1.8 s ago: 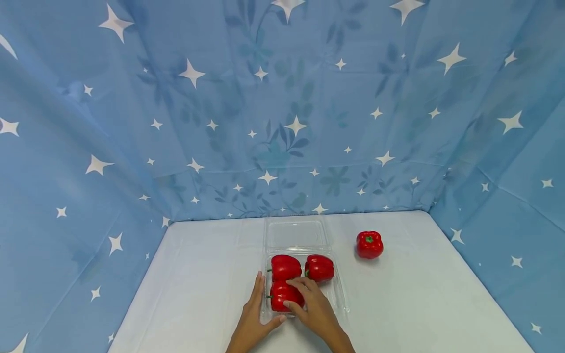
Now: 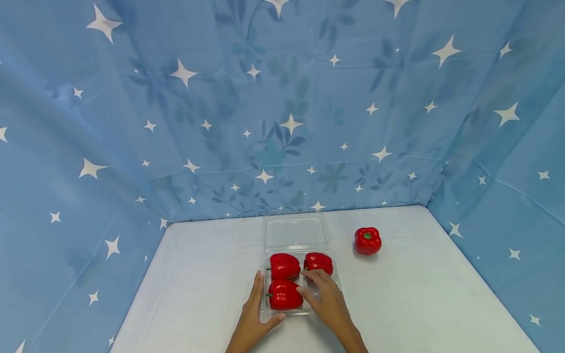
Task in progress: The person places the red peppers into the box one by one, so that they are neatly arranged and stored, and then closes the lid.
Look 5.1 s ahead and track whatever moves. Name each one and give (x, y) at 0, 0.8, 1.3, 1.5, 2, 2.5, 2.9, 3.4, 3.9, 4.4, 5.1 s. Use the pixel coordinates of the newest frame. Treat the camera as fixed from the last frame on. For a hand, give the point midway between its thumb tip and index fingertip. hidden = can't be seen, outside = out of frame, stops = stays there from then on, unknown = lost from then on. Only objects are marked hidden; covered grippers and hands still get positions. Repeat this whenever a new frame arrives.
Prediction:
right hand: (304, 284) (370, 249) (379, 239) (376, 239) (375, 240) (375, 241) (377, 242) (378, 242) (381, 243) (381, 242) (371, 241)

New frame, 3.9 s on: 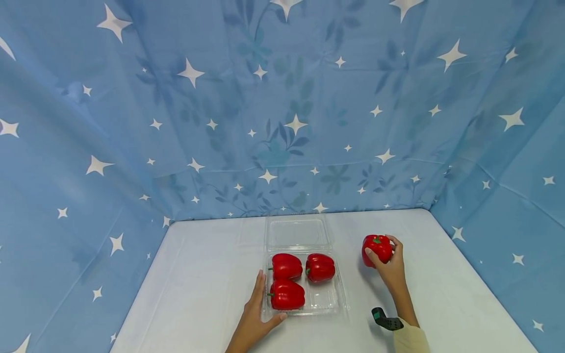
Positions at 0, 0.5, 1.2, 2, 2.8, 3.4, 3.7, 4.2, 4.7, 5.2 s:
red bell pepper: (377, 250) (376, 252) (367, 251) (347, 258) (329, 278) (326, 286) (325, 287) (323, 290) stops
right hand: (384, 245) (383, 244) (374, 243) (358, 256) (333, 277) (326, 287) (323, 289) stops

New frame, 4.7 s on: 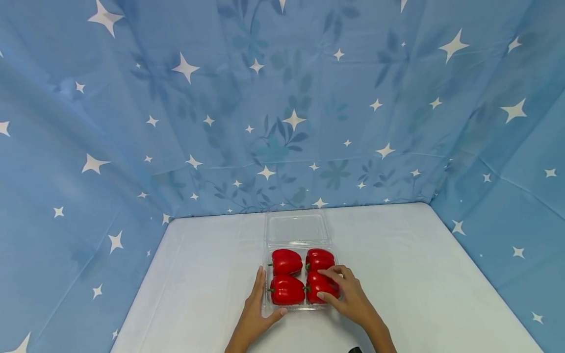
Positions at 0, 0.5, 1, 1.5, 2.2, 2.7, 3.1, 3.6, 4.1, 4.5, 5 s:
clear plastic box lid: (297, 228) (297, 228) (297, 228) (297, 228) (297, 228) (297, 228) (296, 228) (296, 217) (297, 215) (298, 219) (302, 231)
right hand: (322, 285) (321, 285) (326, 278) (334, 265) (344, 238) (336, 232) (335, 233) (337, 224) (342, 214) (349, 214) (354, 230)

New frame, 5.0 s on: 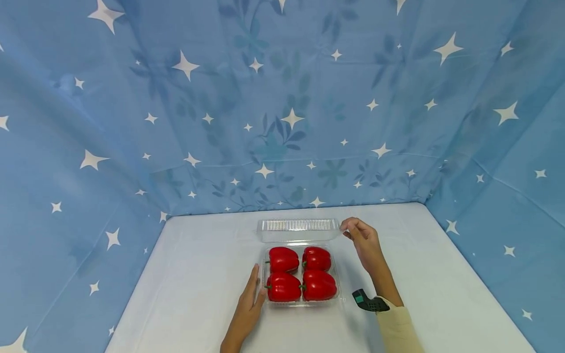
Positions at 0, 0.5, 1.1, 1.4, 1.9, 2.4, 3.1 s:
clear plastic box lid: (299, 228) (299, 249) (300, 264) (300, 268) stops
left hand: (266, 277) (256, 273) (257, 278) (260, 283) (263, 288) stops
right hand: (350, 228) (352, 259) (350, 281) (349, 289) (349, 291) (348, 296) (346, 305)

